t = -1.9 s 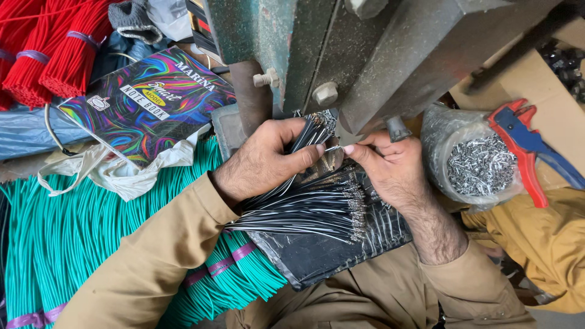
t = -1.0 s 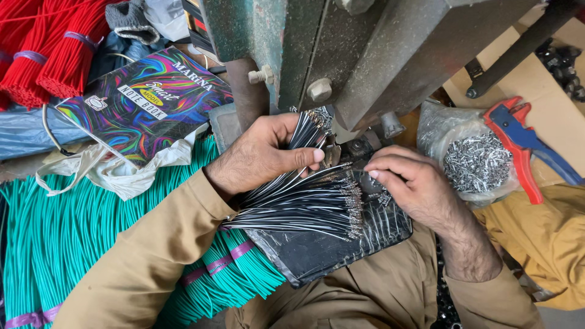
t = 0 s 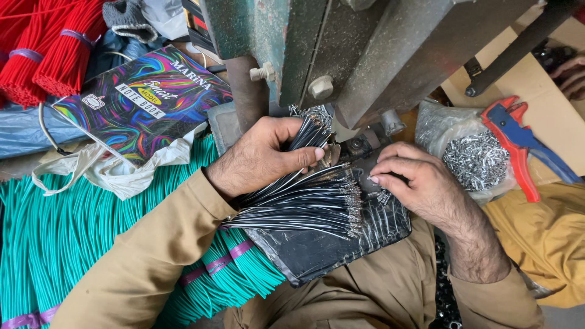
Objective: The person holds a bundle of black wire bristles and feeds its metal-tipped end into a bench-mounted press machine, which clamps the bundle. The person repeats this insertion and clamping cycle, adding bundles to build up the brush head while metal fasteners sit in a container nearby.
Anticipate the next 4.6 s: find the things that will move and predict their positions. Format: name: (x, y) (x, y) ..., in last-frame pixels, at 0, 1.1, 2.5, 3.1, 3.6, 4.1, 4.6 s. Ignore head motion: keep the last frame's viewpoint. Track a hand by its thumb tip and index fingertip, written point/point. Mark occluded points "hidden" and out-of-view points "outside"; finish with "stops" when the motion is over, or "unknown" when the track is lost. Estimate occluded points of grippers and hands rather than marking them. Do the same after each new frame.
small metal terminal: (371, 177) (335, 145) hidden hidden hidden hidden hidden
small metal terminal: hidden hidden (371, 151) (335, 144) (333, 144) hidden hidden
right hand: (380, 180)/(376, 172) (347, 147)/(344, 142) (379, 153)/(380, 145) (347, 145)/(344, 141) (346, 151)/(342, 145) (396, 185)/(388, 172) (391, 166)/(386, 155)

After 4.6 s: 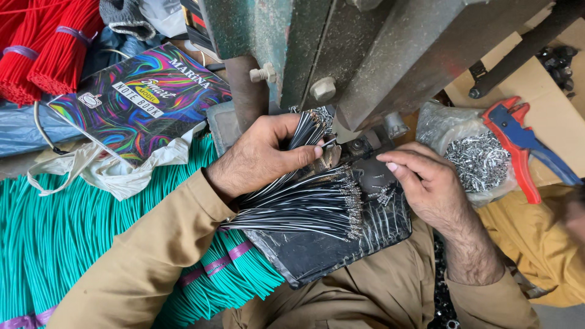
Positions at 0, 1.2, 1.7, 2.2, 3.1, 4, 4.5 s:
small metal terminal: hidden hidden hidden hidden hidden (373, 149) (337, 144)
right hand: (391, 166)/(386, 155) (345, 146)/(345, 144) (388, 174)/(384, 163) (386, 159)/(381, 147) (347, 146)/(348, 145) (382, 152)/(380, 144) (349, 146)/(346, 139)

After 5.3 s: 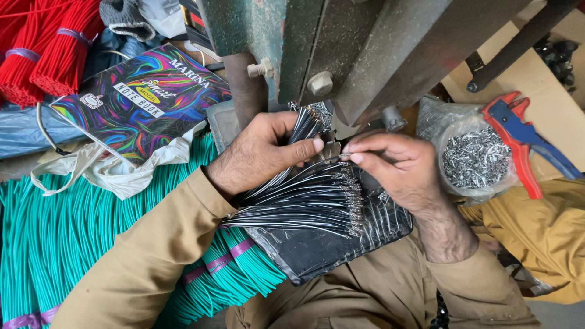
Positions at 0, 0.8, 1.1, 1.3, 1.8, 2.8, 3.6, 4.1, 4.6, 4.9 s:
small metal terminal: hidden hidden hidden (367, 153) (343, 142) (336, 142) hidden hidden hidden hidden
small metal terminal: hidden hidden hidden hidden hidden hidden hidden (377, 173) (360, 146) (341, 144)
left hand: (320, 146)/(318, 149) (322, 150)/(324, 144) (318, 148)/(320, 146) (321, 149)/(324, 144) (320, 150)/(322, 143) (314, 149)/(320, 143) (323, 160)/(322, 151) (318, 150)/(317, 150) stops
right hand: (357, 155)/(353, 147) (377, 166)/(379, 161) (385, 161)/(382, 154) (378, 155)/(376, 147) (356, 145)/(355, 141) (348, 142)/(345, 138) (377, 163)/(372, 152) (382, 176)/(384, 166) (371, 150)/(368, 144) (352, 143)/(348, 139)

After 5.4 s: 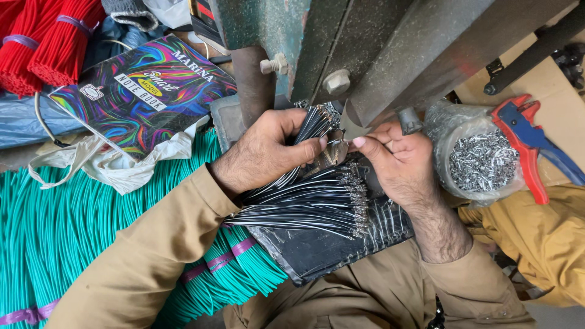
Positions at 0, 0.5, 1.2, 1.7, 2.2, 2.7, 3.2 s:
small metal terminal: hidden hidden hidden (380, 154) (343, 140) (338, 140) hidden
right hand: (357, 142)/(355, 138) (354, 142)/(354, 141) (384, 178)/(384, 168) (388, 155)/(382, 146) (358, 142)/(353, 136) (351, 146)/(349, 140) (379, 174)/(376, 166)

